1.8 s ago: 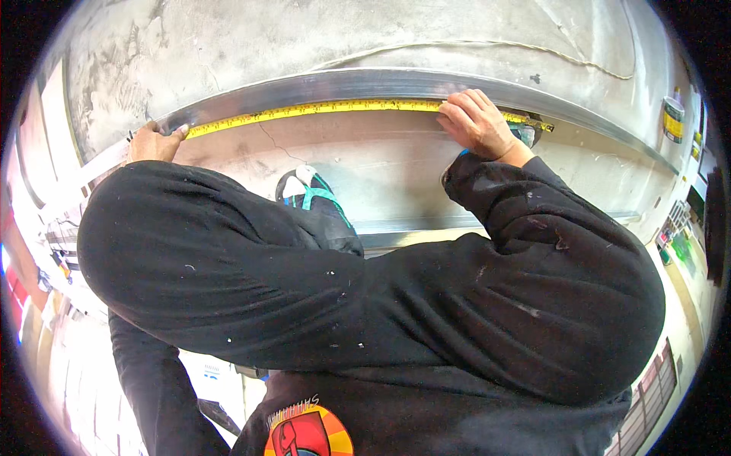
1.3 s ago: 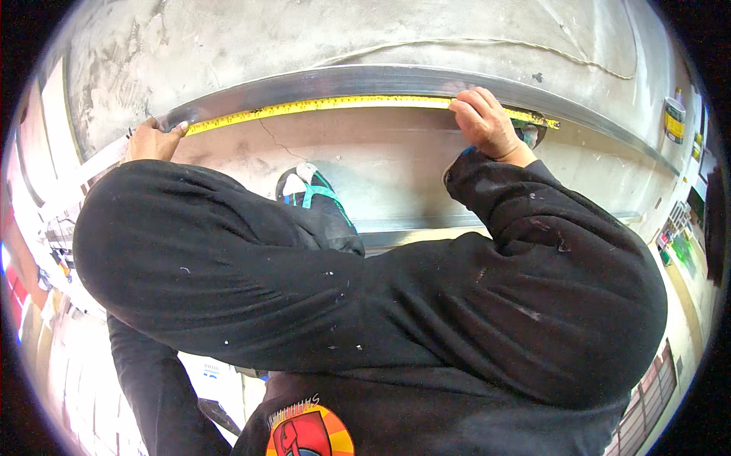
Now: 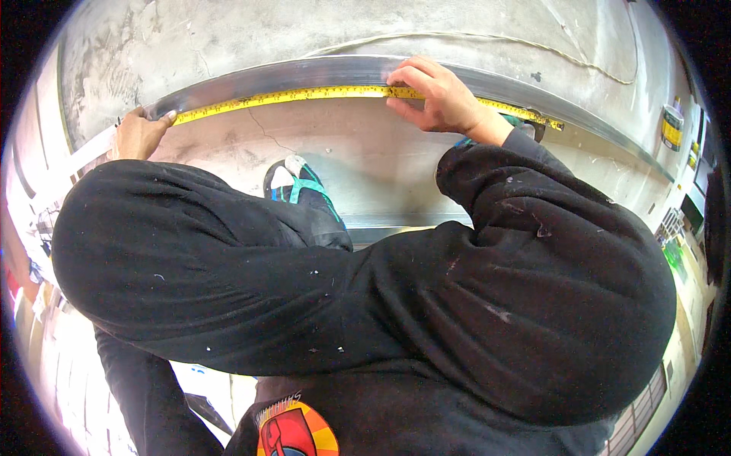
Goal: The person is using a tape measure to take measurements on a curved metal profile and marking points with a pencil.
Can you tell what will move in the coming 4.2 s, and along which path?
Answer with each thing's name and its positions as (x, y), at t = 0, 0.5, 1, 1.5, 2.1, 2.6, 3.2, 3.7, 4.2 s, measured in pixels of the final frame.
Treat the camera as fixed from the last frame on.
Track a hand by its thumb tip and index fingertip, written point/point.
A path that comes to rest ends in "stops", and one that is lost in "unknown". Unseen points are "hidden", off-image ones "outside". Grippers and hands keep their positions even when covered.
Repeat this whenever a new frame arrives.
short yellow pencil: (395, 88) (391, 77) (391, 78) (394, 78) (396, 78) (394, 80) (410, 66) (402, 80) hidden
right hand: (395, 99)/(391, 82) (383, 84)/(381, 77) (383, 86)/(381, 80) (384, 80)/(382, 74) (389, 85)/(387, 79) (390, 86)/(386, 79) (403, 66)/(401, 61) (395, 87)/(393, 79) unknown

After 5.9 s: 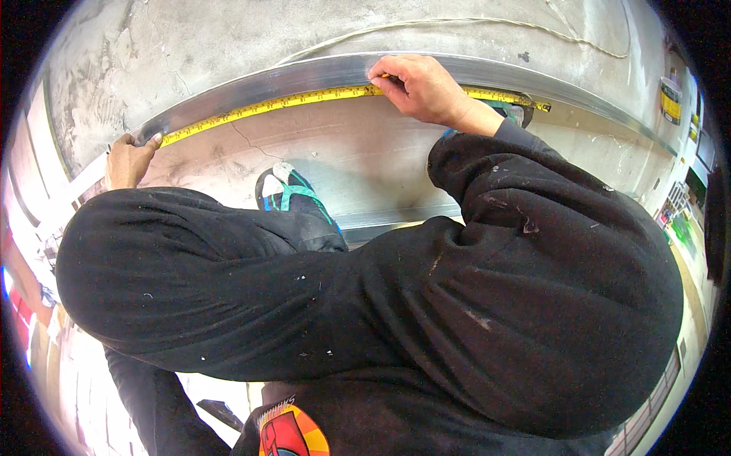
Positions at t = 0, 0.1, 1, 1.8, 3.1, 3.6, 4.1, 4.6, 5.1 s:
short yellow pencil: (384, 76) (384, 76) (390, 75) (388, 75) hidden hidden hidden (416, 51) (404, 77)
right hand: (376, 82)/(377, 77) (376, 82)/(376, 76) (384, 81)/(381, 75) (385, 75)/(383, 69) (408, 95)/(405, 83) (392, 83)/(392, 77) (391, 83)/(392, 78) (398, 62)/(397, 55) (399, 82)/(396, 75)

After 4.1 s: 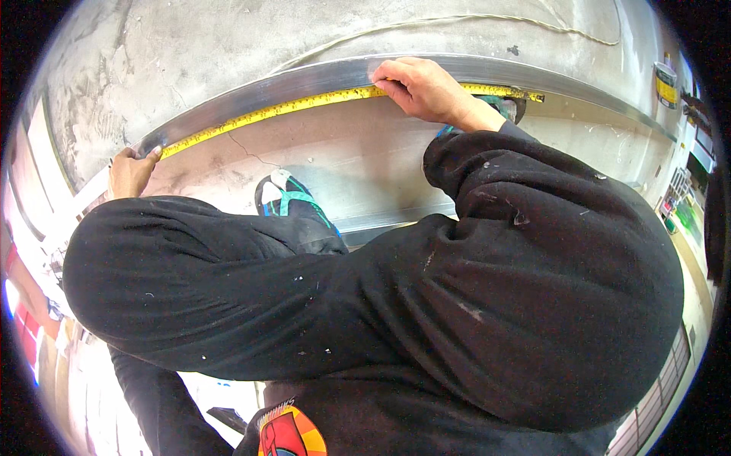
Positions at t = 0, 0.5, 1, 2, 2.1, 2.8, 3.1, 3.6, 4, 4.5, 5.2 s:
short yellow pencil: hidden (402, 52) (393, 78) (410, 65) (408, 69) (398, 78) (398, 78) (410, 74) (405, 77) (404, 77) (413, 76)
right hand: (380, 85)/(382, 80) (385, 64)/(385, 57) (388, 84)/(385, 77) (400, 65)/(397, 58) (399, 69)/(397, 62) (390, 83)/(390, 78) (390, 84)/(389, 78) (398, 79)/(399, 74) (397, 82)/(398, 77) (395, 81)/(395, 77) (403, 82)/(403, 78)

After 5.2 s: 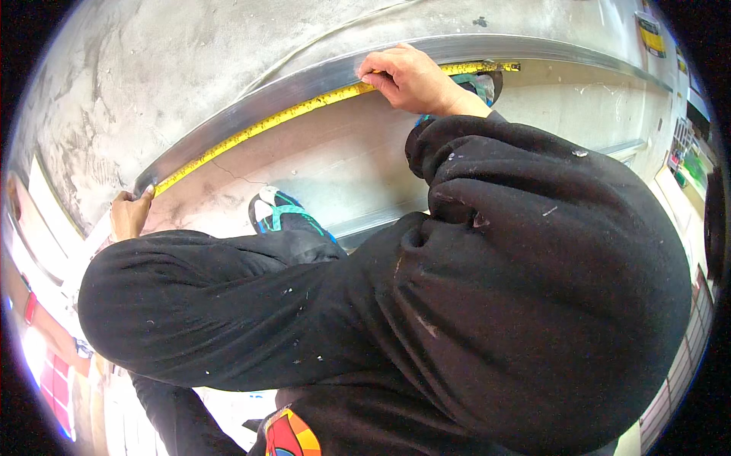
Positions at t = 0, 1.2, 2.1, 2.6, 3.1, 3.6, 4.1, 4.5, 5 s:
short yellow pencil: (375, 72) (382, 68) (380, 71) (394, 62) (386, 68) (389, 67) (392, 66) (391, 67) (402, 56)
right hand: (366, 80)/(365, 75) (372, 73)/(372, 69) (372, 78)/(370, 74) (381, 71)/(380, 66) (378, 75)/(375, 72) (382, 51)/(382, 48) (386, 73)/(383, 70) (384, 73)/(382, 71) (390, 63)/(388, 58)

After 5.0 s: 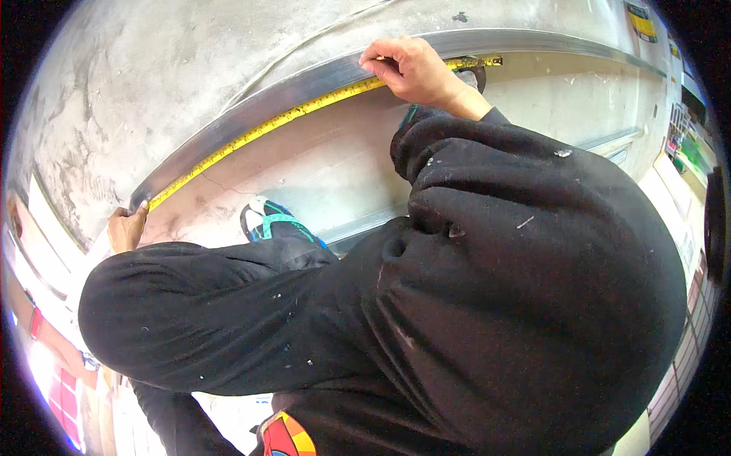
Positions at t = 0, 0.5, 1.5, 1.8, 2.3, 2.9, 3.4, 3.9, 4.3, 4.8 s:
yellow tape measure: (286, 116) (286, 116) (287, 117) (288, 117) (288, 116) (288, 115) (288, 114) (276, 121) (290, 114) (333, 91)
short yellow pencil: (379, 58) (377, 69) (385, 67) (384, 68) (392, 69) (401, 70) hidden hidden hidden hidden
left hand: (143, 203)/(130, 219) (143, 204)/(130, 218) (142, 203)/(129, 218) (142, 204)/(129, 219) (141, 203)/(129, 218) (142, 202)/(129, 217) (144, 198)/(133, 209) (149, 200)/(135, 208) (188, 187)/(159, 189) (249, 138)/(295, 88)
right hand: (367, 67)/(365, 62) (368, 76)/(366, 72) (376, 74)/(376, 71) (376, 75)/(374, 72) (386, 50)/(377, 44) (398, 82)/(391, 74) (402, 82)/(395, 73) (401, 81)/(396, 76) (400, 87)/(390, 75) (393, 83)/(387, 78)

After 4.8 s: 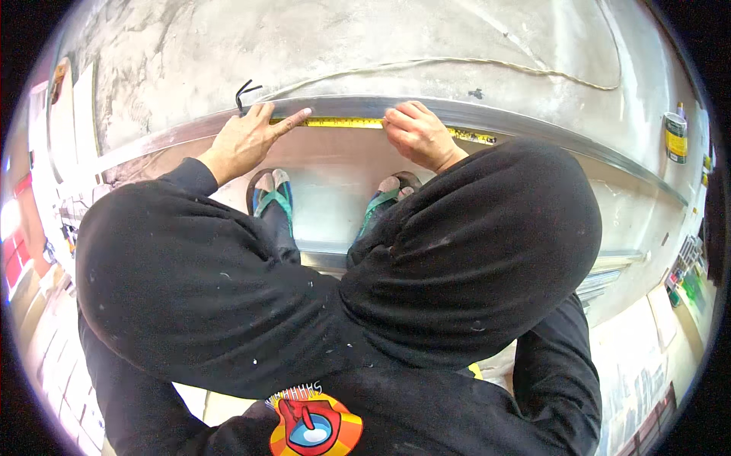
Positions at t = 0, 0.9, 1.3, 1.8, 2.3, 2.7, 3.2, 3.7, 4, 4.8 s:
left hand: (264, 133)/(312, 108) (271, 159)/(315, 120) (272, 158)/(316, 118) (275, 147)/(315, 119) (277, 149)/(317, 118) (278, 145)/(317, 119) (299, 134)/(318, 118) (298, 128)/(302, 127) (296, 134)/(304, 126) (306, 135)/(308, 124)

